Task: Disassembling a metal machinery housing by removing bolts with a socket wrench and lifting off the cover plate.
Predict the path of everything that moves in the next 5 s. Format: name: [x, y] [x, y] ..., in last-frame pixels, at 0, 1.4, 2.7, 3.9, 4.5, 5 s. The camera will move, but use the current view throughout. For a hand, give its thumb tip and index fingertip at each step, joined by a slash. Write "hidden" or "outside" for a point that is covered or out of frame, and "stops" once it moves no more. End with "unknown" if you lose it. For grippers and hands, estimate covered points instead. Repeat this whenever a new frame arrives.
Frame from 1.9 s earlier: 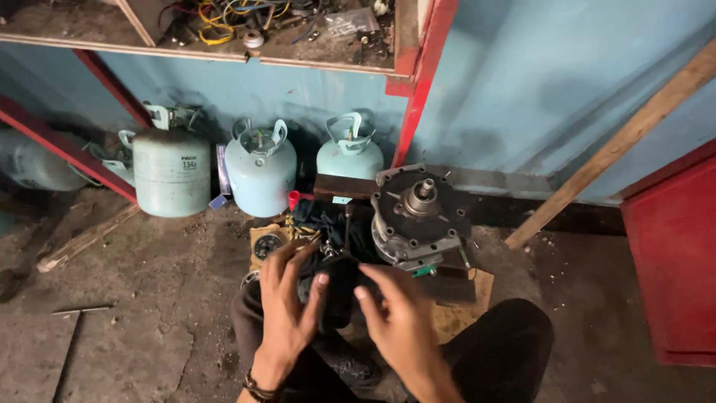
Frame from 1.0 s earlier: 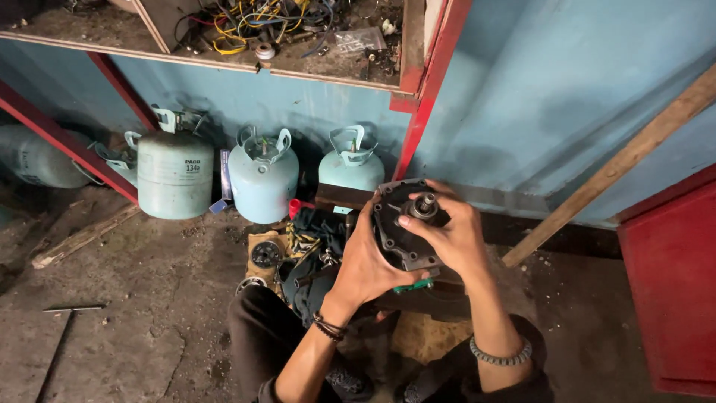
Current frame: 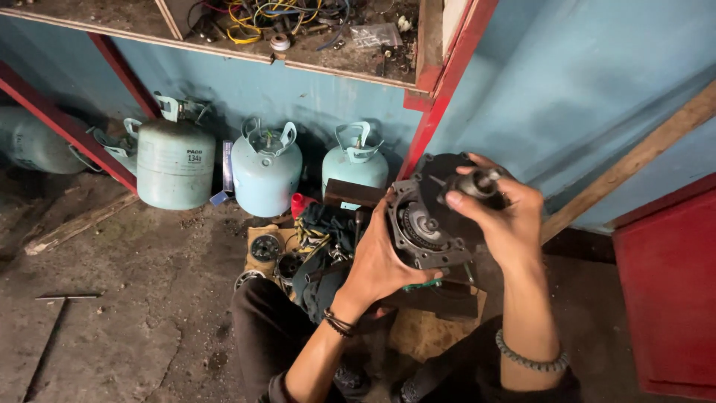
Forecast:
round metal cover plate with shaft: [456, 199] [468, 333] [394, 364] [367, 349] [363, 348] [361, 347]
left hand: [440, 276]/[393, 190] [459, 336]/[447, 304] [371, 363]/[370, 332] [337, 347]/[342, 327] stops
right hand: [447, 198]/[461, 174] [430, 359]/[456, 325] [441, 395]/[431, 391] [506, 251]/[502, 249] [511, 263]/[496, 258] [429, 269]/[433, 272]

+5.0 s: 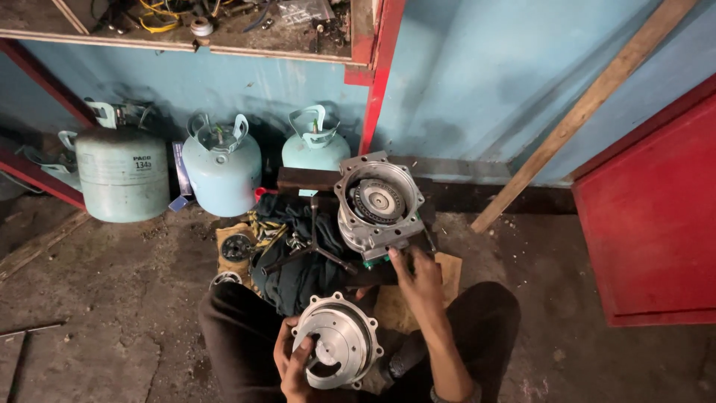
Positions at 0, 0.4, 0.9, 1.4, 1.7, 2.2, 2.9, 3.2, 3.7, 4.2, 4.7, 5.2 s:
round metal cover plate with shaft: [335, 341] [337, 340] [335, 332] [289, 280] [282, 228] [295, 231] [293, 236] [287, 243] stops
thin green O-ring: hidden hidden hidden [447, 286] [449, 291] [443, 287] [444, 259] [443, 257] [406, 243] [383, 195] [374, 189] [374, 196]
left hand: [306, 345]/[309, 324] [305, 344]/[308, 323] [303, 336]/[304, 315] [262, 284]/[255, 264] [269, 220]/[262, 211] [289, 218]/[276, 203] [296, 224]/[283, 193] [271, 217]/[256, 193] [369, 235]/[377, 228] [341, 176]/[340, 171] [344, 175]/[344, 169] [340, 184]/[342, 178]
right hand: [391, 254]/[399, 255] [391, 260]/[392, 260] [445, 255]/[433, 253] [458, 274]/[447, 274] [458, 282]/[449, 282] [451, 279]/[440, 278] [462, 255]/[447, 256] [475, 249]/[457, 255] [448, 214]/[427, 219] [413, 179]/[413, 175] [404, 179]/[407, 172] [401, 188]/[402, 181]

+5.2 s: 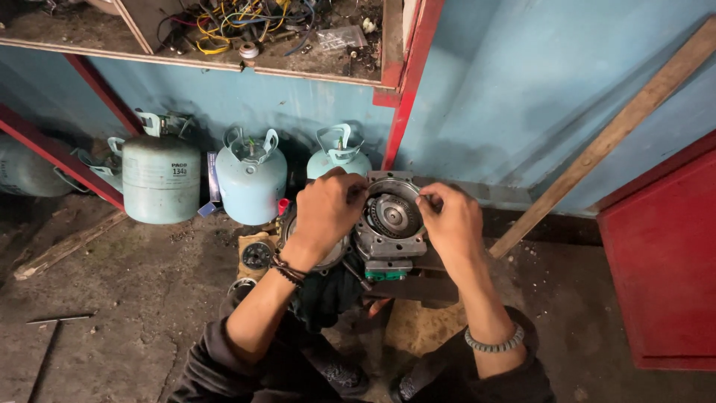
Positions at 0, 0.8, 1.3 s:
left hand: [361, 195]/[363, 190] [359, 213]/[365, 192] [359, 217]/[365, 192]
right hand: [419, 202]/[420, 196] [422, 200]/[424, 194] [429, 215]/[430, 205]

